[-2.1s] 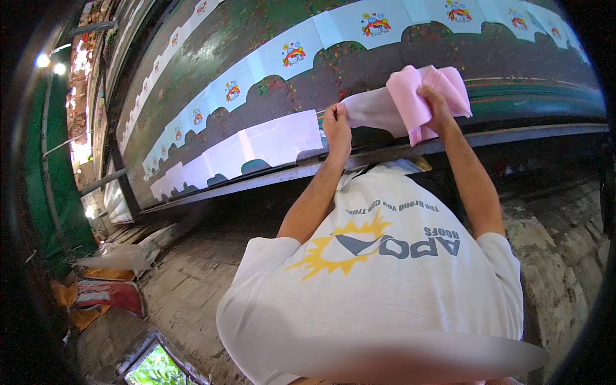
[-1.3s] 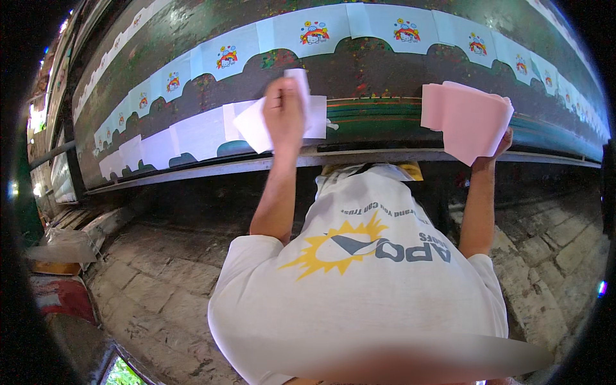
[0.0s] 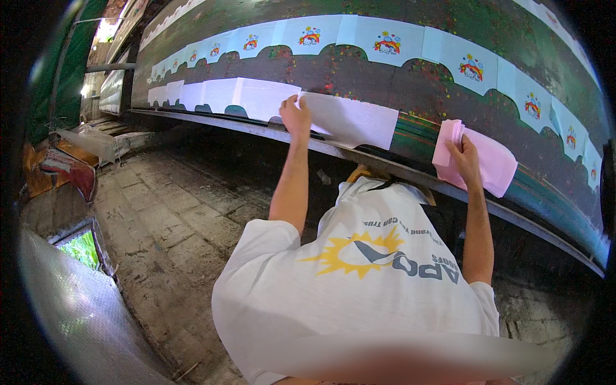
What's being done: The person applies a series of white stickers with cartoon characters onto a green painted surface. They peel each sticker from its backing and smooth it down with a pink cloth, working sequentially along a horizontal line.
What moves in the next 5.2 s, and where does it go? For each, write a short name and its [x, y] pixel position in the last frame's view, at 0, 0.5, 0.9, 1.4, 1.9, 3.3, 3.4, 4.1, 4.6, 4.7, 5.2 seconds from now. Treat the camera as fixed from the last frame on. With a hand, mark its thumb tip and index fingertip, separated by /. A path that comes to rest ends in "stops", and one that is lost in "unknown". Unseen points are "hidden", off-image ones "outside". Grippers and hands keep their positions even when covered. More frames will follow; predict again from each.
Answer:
stack of pink fabric pieces: [475, 160] [477, 158] [477, 160] [475, 160] [475, 159] [517, 189] [520, 191] [562, 212] [523, 185] stops
pale pink fabric piece: [348, 121] [340, 114] [324, 110] stops
pale pink fabric piece: hidden hidden hidden hidden [428, 137] [411, 133] stops
left hand: [303, 97]/[298, 96] [292, 90]/[289, 92] [361, 91]/[359, 86] [442, 147]/[437, 137] [436, 124]/[430, 119] [368, 104]/[364, 100] [365, 106]/[360, 101] [345, 126]/[342, 126] [464, 189]/[464, 179] [479, 186]/[476, 175] [492, 175]/[490, 169]
right hand: [448, 141]/[449, 138] [449, 141]/[450, 137] [447, 141]/[449, 141] [444, 144]/[449, 142] [443, 142]/[450, 140] [550, 207]/[550, 185] [552, 209]/[553, 187] [585, 232]/[587, 210] [502, 173]/[503, 176] [501, 174]/[502, 177] [501, 179]/[501, 172]

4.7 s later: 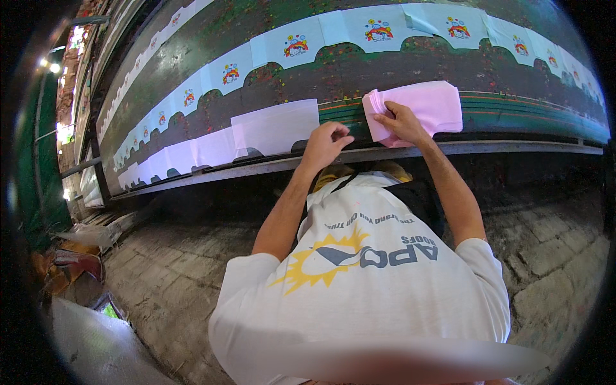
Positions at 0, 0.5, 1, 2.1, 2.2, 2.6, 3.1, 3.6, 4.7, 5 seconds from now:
stack of pink fabric pieces: [414, 112] [414, 111] [415, 112] [468, 116] [469, 115] [490, 119] [556, 114] [494, 113] [506, 108] [520, 115]
pale pink fabric piece: hidden hidden [364, 119] [249, 113] [255, 115] [309, 113] [359, 109] stops
left hand: [352, 141]/[346, 133] [370, 123]/[367, 119] [360, 108]/[354, 108] [255, 106]/[261, 100] [277, 101]/[282, 98] [354, 96]/[353, 97] [407, 93]/[402, 94] [470, 114]/[458, 109] [416, 90]/[411, 93] [400, 91]/[395, 94]
right hand: [377, 116]/[386, 117] [377, 121]/[379, 114] [379, 121]/[383, 114] [508, 124]/[500, 111] [509, 123]/[501, 109] [531, 130]/[523, 117] [567, 115]/[557, 103] [472, 113]/[465, 109] [526, 104]/[512, 91] [549, 115]/[538, 99]

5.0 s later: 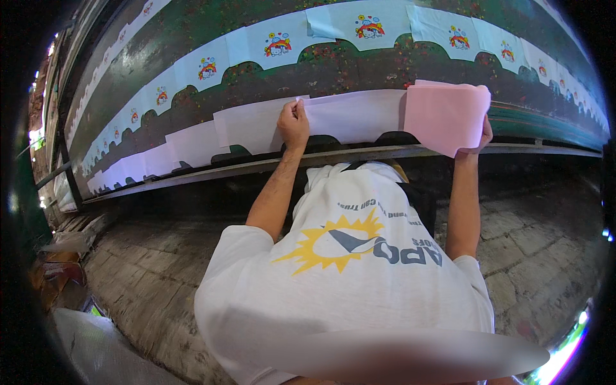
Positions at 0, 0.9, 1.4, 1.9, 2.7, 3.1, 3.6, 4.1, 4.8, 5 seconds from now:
stack of pink fabric pieces: [447, 116] [491, 116] [493, 117] [483, 115] [511, 109] [509, 109] [550, 130] [542, 123] stops
pale pink fabric piece: [352, 116] [323, 114] stops
pale pink fabric piece: hidden hidden hidden [451, 112] [406, 102] [388, 109] [426, 106] [438, 104] stops
left hand: [302, 101]/[298, 104] [390, 95]/[389, 90] [476, 118]/[468, 106] [446, 97]/[440, 97] [381, 74]/[387, 73] [424, 77]/[421, 76] [456, 83]/[449, 84] [514, 118]/[509, 113] [528, 127]/[527, 123] [532, 119]/[528, 115]
right hand: [486, 117]/[473, 99] [479, 112]/[477, 114] [481, 120]/[475, 113] [471, 114]/[467, 107] [538, 123]/[531, 108] [540, 127]/[534, 115] [572, 141]/[567, 130] [532, 117]/[530, 118] [534, 126]/[533, 123] [534, 126]/[531, 121]

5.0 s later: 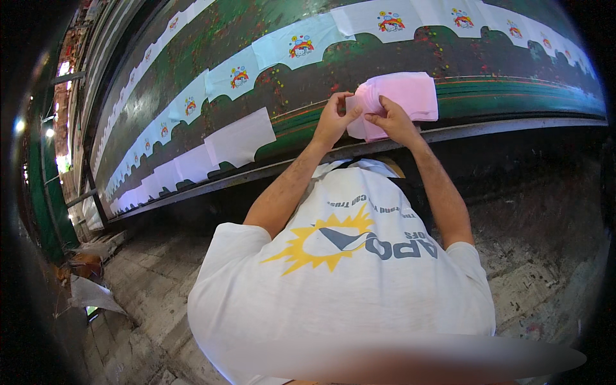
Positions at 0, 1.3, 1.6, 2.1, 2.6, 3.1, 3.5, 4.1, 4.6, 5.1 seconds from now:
stack of pink fabric pieces: [397, 102] [457, 101] [506, 91] [461, 94] [471, 92] [465, 91] [459, 93] [459, 94] [481, 86] [524, 90]
pale pink fabric piece: [355, 116] [318, 120] [316, 119] [300, 121] stops
pale pink fabric piece: hidden hidden hidden hidden hidden [414, 99] [411, 98] [419, 102] [322, 118] [357, 102]
left hand: [355, 106]/[355, 102] [264, 118]/[263, 117] [271, 109]/[267, 106] [429, 113]/[421, 100] [440, 98]/[439, 88] [416, 93]/[409, 85] [401, 84]/[401, 90] [384, 85]/[384, 87] [291, 89]/[301, 87] [403, 71]/[400, 68]
right hand: [368, 112]/[372, 107] [508, 103]/[503, 94] [506, 88]/[506, 79] [440, 103]/[449, 106] [449, 99]/[447, 86] [441, 93]/[438, 88] [440, 88]/[438, 82] [469, 81]/[460, 72] [515, 81]/[503, 71] [559, 88]/[554, 76]

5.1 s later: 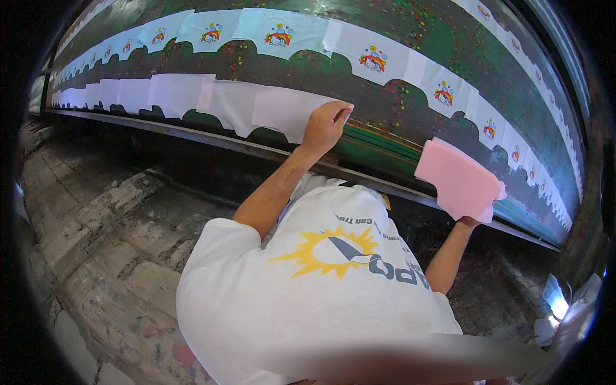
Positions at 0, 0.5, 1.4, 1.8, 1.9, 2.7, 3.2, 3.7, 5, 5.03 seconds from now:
stack of pink fabric pieces: [460, 180] [493, 197] [453, 176] [462, 177] [461, 174] [434, 164] [432, 164] [435, 164] stops
pale pink fabric piece: [294, 114] [323, 120] [331, 121] stops
pale pink fabric piece: hidden hidden [417, 163] [428, 168] [430, 170] [396, 149] [397, 146] [401, 151] [407, 158] [407, 156]
left hand: [351, 110]/[350, 106] [383, 122]/[380, 117] [423, 155]/[417, 146] [419, 150]/[418, 146] [416, 147]/[416, 143] [389, 130]/[384, 123] [386, 126]/[383, 123] [387, 129]/[383, 127] [395, 135]/[389, 133] [396, 135]/[390, 133]
right hand: [497, 198]/[499, 187] [504, 193]/[502, 182] [430, 166]/[427, 159] [458, 167]/[452, 154] [469, 170]/[462, 155] [424, 152]/[419, 143] [432, 154]/[427, 144] [445, 153]/[432, 138] [450, 154]/[435, 140] [450, 153]/[436, 139]

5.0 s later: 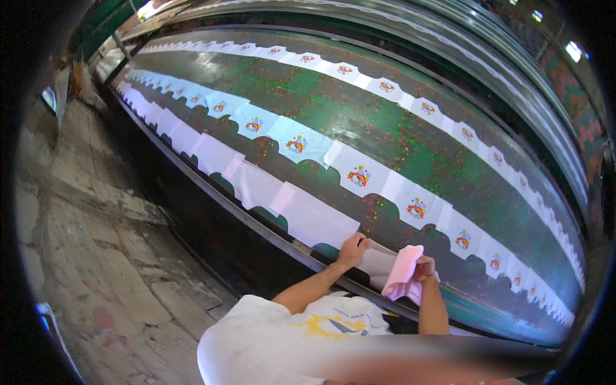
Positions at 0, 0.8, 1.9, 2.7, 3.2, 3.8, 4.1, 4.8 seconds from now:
left hand: [369, 240]/[365, 238] [367, 236]/[363, 235] [365, 237]/[361, 236] [366, 236]/[362, 236] [365, 237]/[361, 236] [366, 236]/[362, 236] [367, 235]/[362, 235] [357, 230]/[355, 221]
right hand: [420, 261]/[409, 250] [418, 261]/[409, 249] [417, 263]/[408, 251] [417, 260]/[409, 250] [418, 262]/[409, 248] [418, 263]/[408, 249] [419, 263]/[409, 249] [439, 268]/[433, 252]

